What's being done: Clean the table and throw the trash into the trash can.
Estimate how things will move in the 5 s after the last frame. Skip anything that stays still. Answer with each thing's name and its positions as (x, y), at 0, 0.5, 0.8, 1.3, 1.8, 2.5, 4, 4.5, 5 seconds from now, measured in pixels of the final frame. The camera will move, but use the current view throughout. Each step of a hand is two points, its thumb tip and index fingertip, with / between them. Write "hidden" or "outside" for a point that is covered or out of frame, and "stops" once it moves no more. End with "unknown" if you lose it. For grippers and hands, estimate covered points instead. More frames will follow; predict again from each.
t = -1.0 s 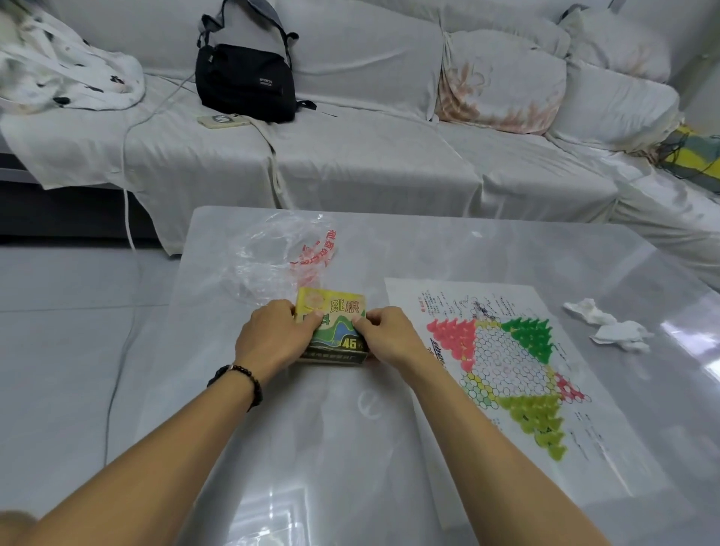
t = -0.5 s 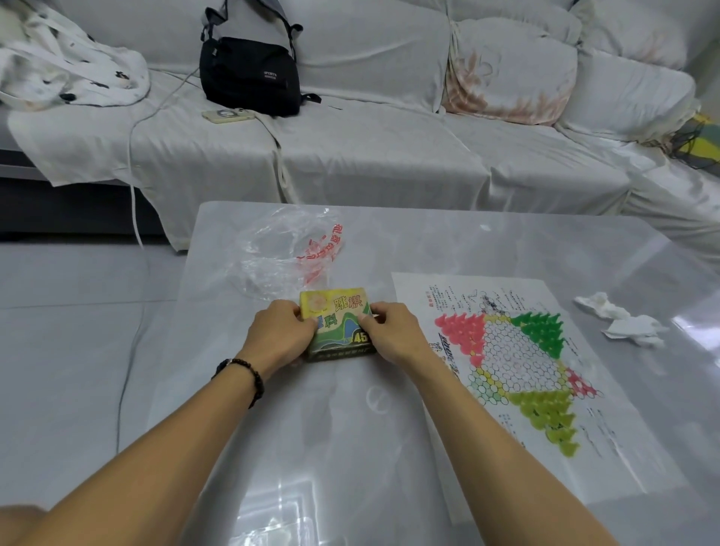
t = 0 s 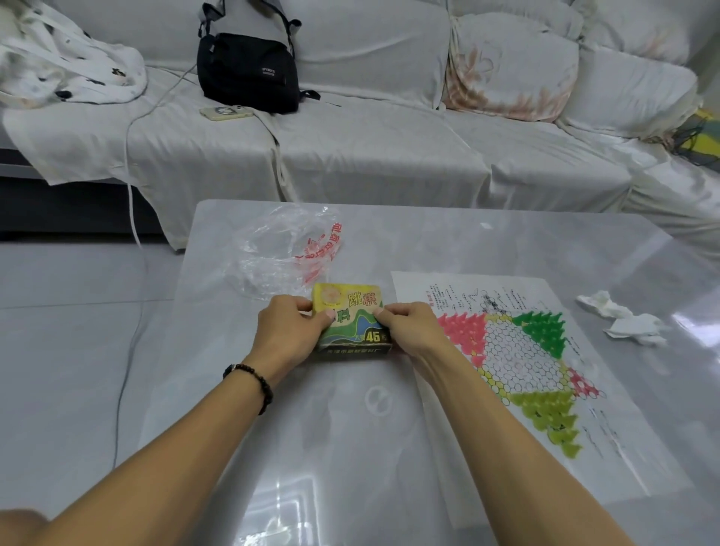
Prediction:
small yellow and green box: (351, 319) (391, 230) (394, 230) (443, 224) (494, 222) (528, 223) stops
clear plastic bag with red print: (290, 250) (290, 250) (290, 250) (290, 250) (290, 250) hidden (312, 259) (400, 235) (582, 296)
left hand: (332, 306)/(328, 309) (392, 247)/(377, 210) (388, 241)/(383, 230) (432, 230)/(438, 215) (473, 233)/(481, 214) (499, 235)/(512, 219) (302, 285)/(291, 208) (398, 238)/(378, 247) (588, 287)/(605, 257)
right hand: (374, 311)/(368, 324) (411, 223)/(413, 220) (406, 245)/(404, 224) (456, 237)/(454, 218) (503, 236)/(505, 215) (517, 236)/(523, 219) (330, 274)/(333, 271) (417, 226)/(407, 238) (620, 319)/(638, 304)

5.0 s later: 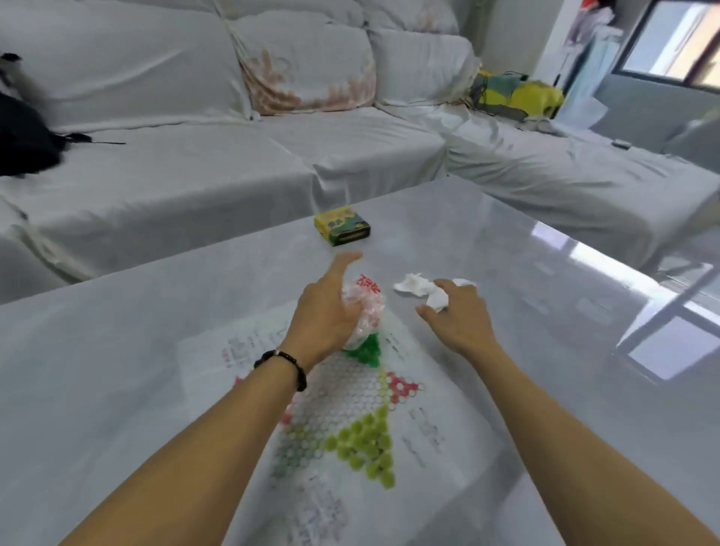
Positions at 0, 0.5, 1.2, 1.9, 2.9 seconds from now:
clear plastic bag with red print: (362, 306) (357, 314) (513, 486) outside hidden
crumpled white tissue: (431, 290) (416, 307) outside hidden hidden
left hand: (361, 297)/(365, 261) (380, 300)/(371, 314) outside outside outside
right hand: (417, 306)/(432, 282) (420, 312)/(426, 317) outside outside outside

